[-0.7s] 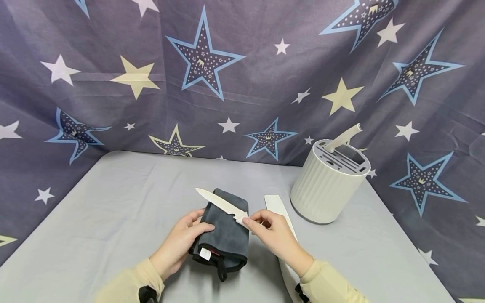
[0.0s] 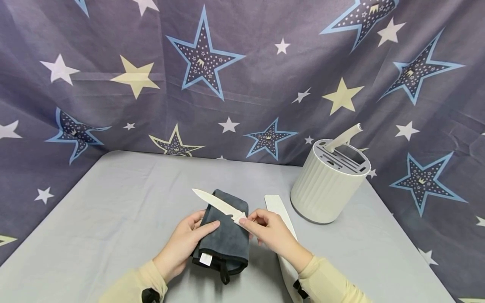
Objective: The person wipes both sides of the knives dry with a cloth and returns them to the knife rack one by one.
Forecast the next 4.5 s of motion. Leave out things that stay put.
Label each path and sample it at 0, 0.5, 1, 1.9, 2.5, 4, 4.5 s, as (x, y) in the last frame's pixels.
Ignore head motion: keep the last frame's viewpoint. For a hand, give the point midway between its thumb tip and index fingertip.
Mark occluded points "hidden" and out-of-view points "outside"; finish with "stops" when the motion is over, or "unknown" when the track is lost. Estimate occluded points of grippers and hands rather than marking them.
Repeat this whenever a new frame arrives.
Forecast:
dark gray folded cloth: (225, 234) (223, 230) (216, 227) (219, 228) (227, 233) (223, 229) (211, 221)
small pale pink knife: (232, 212) (236, 213) (241, 215) (246, 216) (242, 213) stops
left hand: (214, 216) (211, 213) (203, 210) (206, 210) (214, 216) (210, 212) (198, 205)
right hand: (237, 224) (243, 225) (248, 227) (253, 228) (248, 226) stops

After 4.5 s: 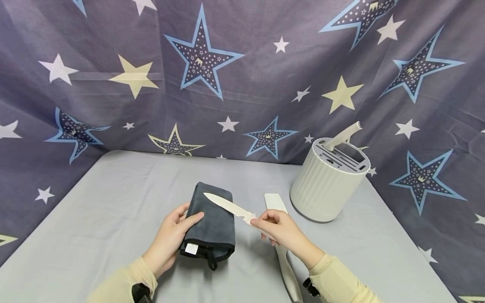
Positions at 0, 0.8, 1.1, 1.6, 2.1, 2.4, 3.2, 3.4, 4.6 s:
dark gray folded cloth: (211, 221) (223, 229) (227, 232) (232, 236) (230, 232) (228, 229) (227, 224) (227, 223) (234, 228)
small pale pink knife: (242, 213) (240, 211) (240, 211) (239, 209) (243, 201) (244, 199) (242, 201) (241, 201) (245, 194)
left hand: (197, 205) (210, 212) (214, 214) (221, 219) (219, 217) (215, 216) (216, 209) (217, 205) (229, 210)
right hand: (249, 224) (247, 223) (246, 222) (244, 221) (245, 217) (244, 215) (237, 214) (237, 214) (241, 205)

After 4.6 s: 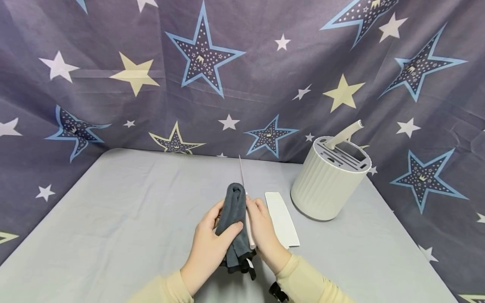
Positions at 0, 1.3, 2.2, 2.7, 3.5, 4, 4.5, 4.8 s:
dark gray folded cloth: (235, 226) (246, 248) (243, 241) (239, 232) (235, 222) (235, 221) (238, 222) (238, 224)
small pale pink knife: (246, 192) (258, 181) (253, 183) (250, 186) (249, 184) (249, 185) (248, 183) (245, 178)
left hand: (229, 208) (242, 226) (237, 217) (232, 210) (230, 201) stops
right hand: (241, 203) (252, 191) (250, 196) (245, 197) (244, 198) (242, 196) (244, 196) (245, 199)

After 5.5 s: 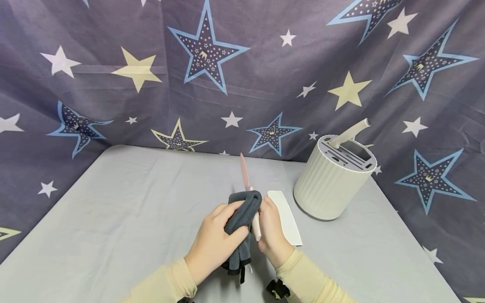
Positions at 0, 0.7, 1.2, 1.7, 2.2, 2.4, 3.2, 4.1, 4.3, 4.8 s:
dark gray folded cloth: (241, 226) (241, 232) (242, 240) (240, 247) (233, 247) (231, 242) (229, 233) (230, 219) (230, 215) (235, 209)
small pale pink knife: (249, 186) (255, 186) (258, 183) (259, 179) (258, 180) (260, 183) (256, 185) (253, 188) (252, 188) (248, 189)
left hand: (239, 212) (243, 223) (244, 233) (242, 238) (234, 233) (231, 228) (222, 216) (222, 202) (223, 198) (226, 192)
right hand: (247, 198) (251, 192) (253, 188) (251, 191) (250, 189) (250, 190) (249, 192) (243, 193) (243, 194) (240, 198)

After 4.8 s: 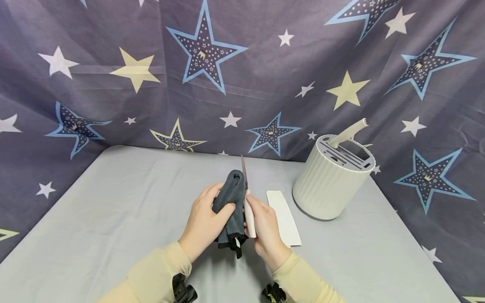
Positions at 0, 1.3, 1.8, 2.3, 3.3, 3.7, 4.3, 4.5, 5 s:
dark gray folded cloth: (233, 209) (244, 220) (251, 229) (255, 239) (243, 223) (240, 215) (237, 209) (237, 209) (240, 214)
small pale pink knife: (247, 189) (254, 182) (262, 184) (266, 181) (256, 184) (251, 177) (244, 170) (243, 169) (243, 177)
left hand: (225, 192) (238, 206) (246, 219) (252, 229) (236, 206) (232, 200) (228, 193) (229, 193) (234, 201)
right hand: (238, 198) (245, 195) (253, 191) (257, 185) (244, 189) (242, 190) stops

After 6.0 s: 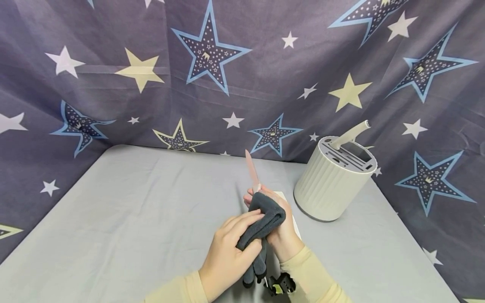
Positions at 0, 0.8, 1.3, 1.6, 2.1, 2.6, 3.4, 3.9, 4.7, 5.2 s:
dark gray folded cloth: (258, 231) (254, 249) (246, 236) (241, 227) (237, 226) (237, 230) (229, 233) (229, 235) (226, 232) (224, 233)
small pale pink knife: (256, 183) (264, 178) (270, 171) (277, 164) (298, 153) (318, 149) (361, 150) (379, 155) (391, 162) (377, 158)
left hand: (256, 225) (249, 233) (232, 221) (225, 214) (220, 213) (222, 214) (210, 216) (211, 217) (207, 215) (206, 216)
right hand: (252, 186) (260, 180) (267, 175) (274, 171) (296, 163) (321, 155) (365, 151) (382, 155) (389, 162) (370, 159)

